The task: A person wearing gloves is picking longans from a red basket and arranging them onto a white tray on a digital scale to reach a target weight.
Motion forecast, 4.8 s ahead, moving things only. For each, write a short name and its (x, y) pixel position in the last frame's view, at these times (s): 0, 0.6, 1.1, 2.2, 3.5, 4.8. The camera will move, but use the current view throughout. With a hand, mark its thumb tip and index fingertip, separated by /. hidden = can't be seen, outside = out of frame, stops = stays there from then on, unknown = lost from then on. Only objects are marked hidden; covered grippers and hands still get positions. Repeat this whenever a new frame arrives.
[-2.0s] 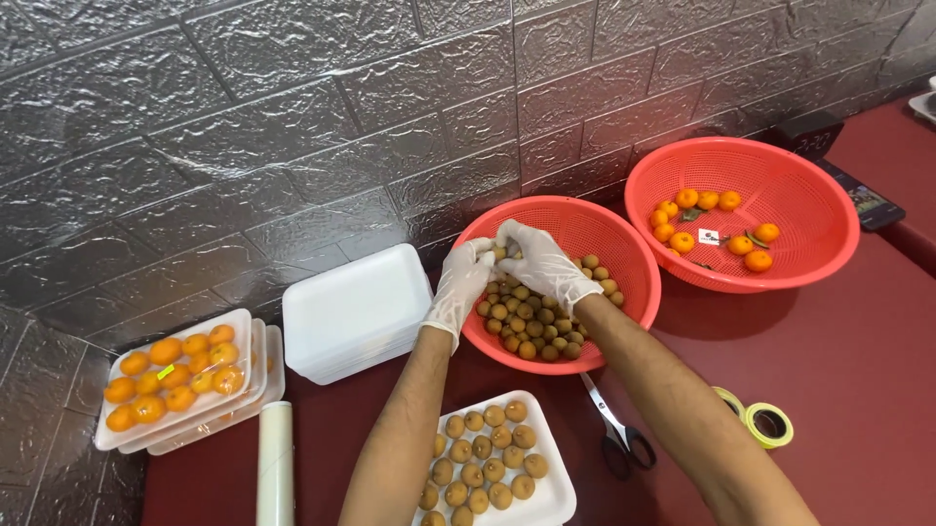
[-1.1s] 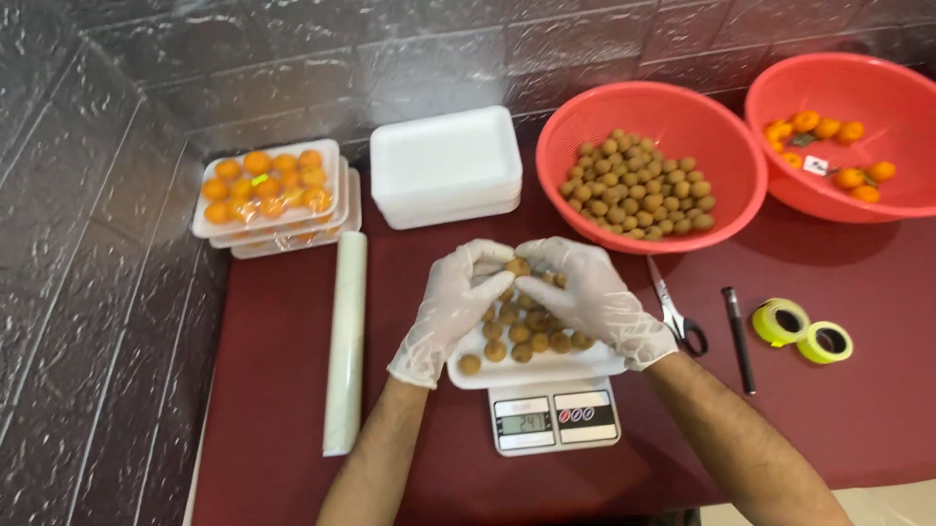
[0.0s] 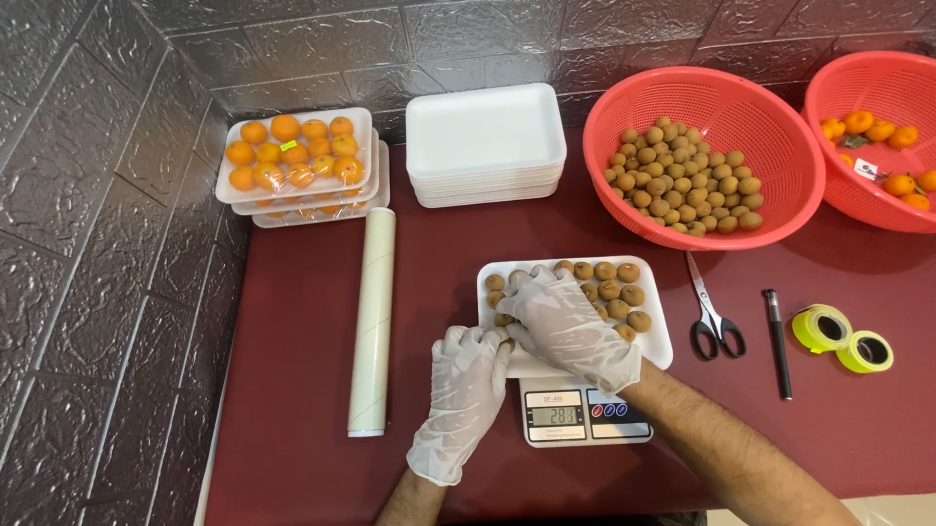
left hand: (506, 347)/(503, 345) (509, 350)/(506, 346) (508, 349)/(502, 333) (514, 359)/(499, 342) (653, 174)/(661, 161) (634, 142)/(649, 126)
right hand: (510, 323)/(510, 317) (516, 319)/(520, 323) (516, 322)/(518, 322) (518, 317)/(516, 310) (711, 187)/(712, 177) (665, 141)/(659, 127)

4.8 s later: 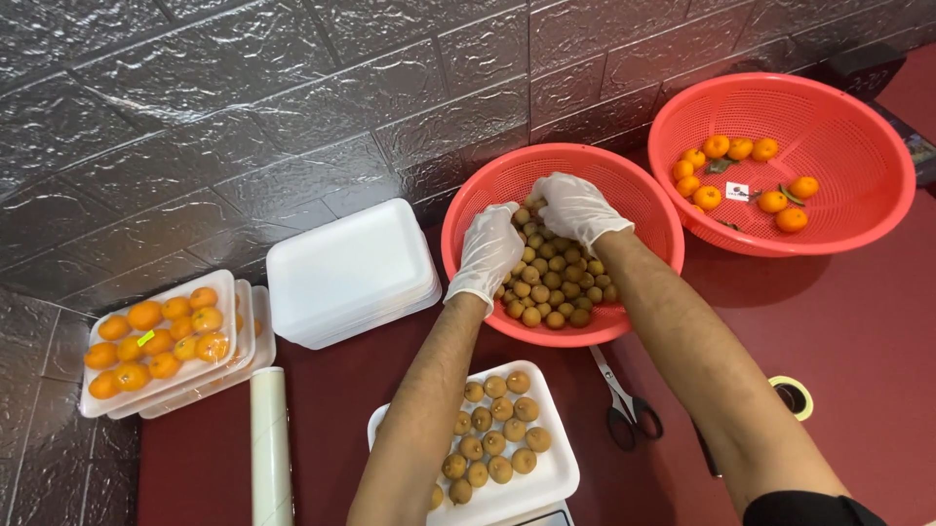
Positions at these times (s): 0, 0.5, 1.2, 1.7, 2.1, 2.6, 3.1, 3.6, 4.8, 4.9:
brown longan: (532, 203) (528, 195) (526, 186) (521, 198) (490, 325) (465, 469) (456, 488) (457, 484) (481, 502) (481, 501)
left hand: (506, 228)/(519, 204) (519, 195)/(517, 186) (516, 187)/(516, 175) (510, 191)/(513, 189) (474, 319)/(483, 313) (445, 497)/(453, 463) outside/(437, 495) outside/(436, 511) outside outside
right hand: (541, 213)/(532, 199) (525, 214)/(521, 187) (519, 206)/(516, 173) (516, 211)/(515, 183) (489, 363)/(477, 313) (467, 505)/(454, 463) (453, 520)/(457, 490) (462, 512)/(465, 499) outside/(497, 518) outside/(489, 517)

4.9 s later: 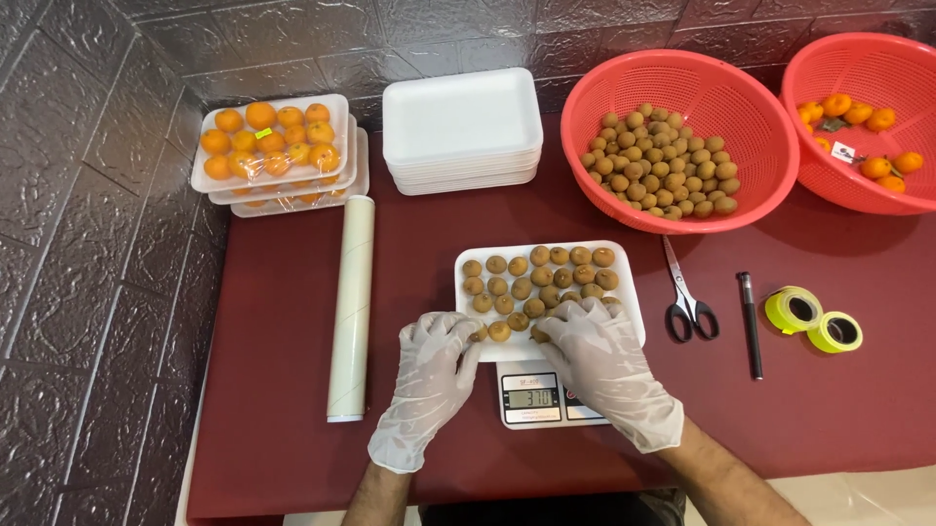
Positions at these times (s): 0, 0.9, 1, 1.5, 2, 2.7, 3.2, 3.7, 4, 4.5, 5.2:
brown longan: (540, 333) (541, 330) (540, 330) (537, 328) (538, 323) (579, 322) stops
brown longan: hidden hidden hidden hidden hidden hidden hidden hidden hidden (657, 138) (622, 216)
left hand: (479, 351)/(478, 333) (482, 336)/(482, 317) (483, 337)/(482, 317) (483, 334)/(481, 315) (481, 335)/(480, 317) (550, 253)/(551, 238) (622, 158)/(630, 157) (632, 157)/(640, 147) (638, 145)/(636, 137) (638, 142)/(634, 139) (609, 223)/(615, 204)
right hand: (542, 351)/(551, 340) (547, 347)/(548, 327) (544, 349)/(547, 327) (540, 344)/(547, 330) (542, 338)/(546, 326) (649, 242)/(654, 233) (654, 177)/(646, 158) (633, 172)/(632, 149) (637, 167)/(645, 143) (634, 161)/(641, 141) (606, 234)/(610, 200)

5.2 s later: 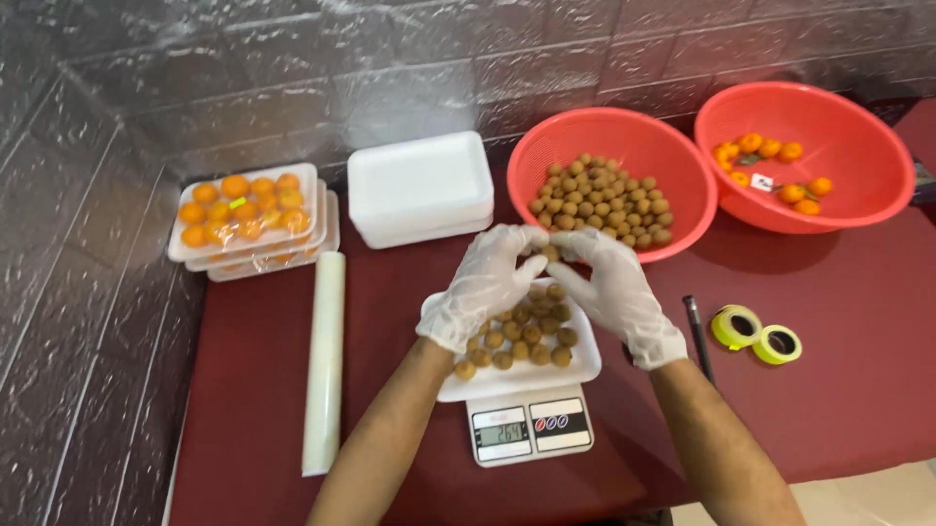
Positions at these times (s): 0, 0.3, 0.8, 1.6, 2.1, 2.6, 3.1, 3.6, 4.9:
brown longan: (548, 254) (520, 340) (520, 371) stops
left hand: (545, 261)/(550, 244) (518, 349)/(521, 331) (502, 382)/(499, 359) (501, 374)/(500, 356) (491, 373)/(492, 362) (501, 372)/(499, 359) (453, 361)/(459, 340) (454, 354)/(459, 330) (562, 204)/(558, 200)
right hand: (545, 271)/(545, 241) (519, 357)/(516, 328) (519, 392)/(519, 367) (517, 382)/(523, 367) (515, 376)/(524, 363) (531, 378)/(539, 355) (577, 349)/(581, 338) (577, 346)/(579, 336) (555, 231)/(562, 217)

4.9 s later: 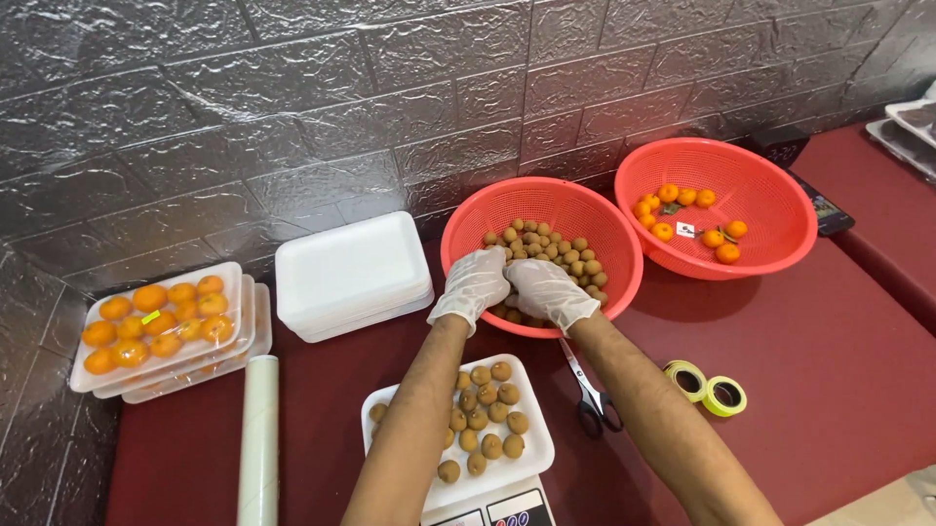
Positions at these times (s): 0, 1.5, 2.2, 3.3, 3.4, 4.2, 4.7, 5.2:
left hand: (502, 276)/(500, 270) (464, 430)/(455, 430) (454, 478)/(444, 465) (453, 475)/(439, 459) (455, 476)/(440, 460) (450, 468)/(434, 453) (433, 499)/(436, 457) (420, 474)/(426, 451)
right hand: (502, 300)/(508, 283) (485, 443)/(481, 416) (468, 460)/(476, 446) (467, 462)/(479, 450) (469, 465)/(478, 449) (465, 460)/(472, 444) (451, 473)/(449, 466) (443, 466)/(458, 471)

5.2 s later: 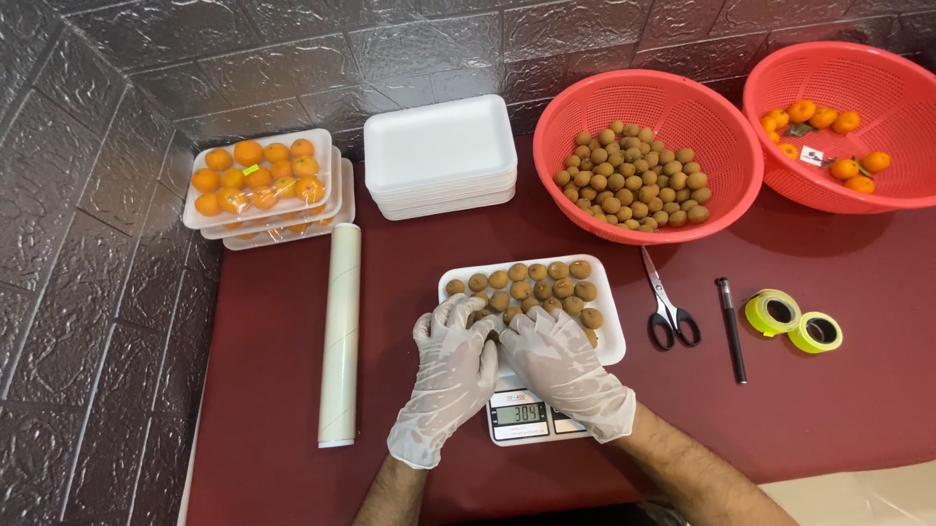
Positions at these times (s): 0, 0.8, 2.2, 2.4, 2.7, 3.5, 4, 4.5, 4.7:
left hand: (489, 348)/(496, 330) (521, 305)/(525, 306) (488, 343)/(493, 327) (483, 343)/(491, 326) (484, 340)/(486, 320) (488, 345)/(490, 337) (489, 343)/(486, 341) stops
right hand: (507, 349)/(521, 355) (531, 308)/(532, 316) (511, 354)/(525, 340) (508, 352)/(521, 339) (503, 349)/(520, 341) (506, 359)/(525, 342) stops

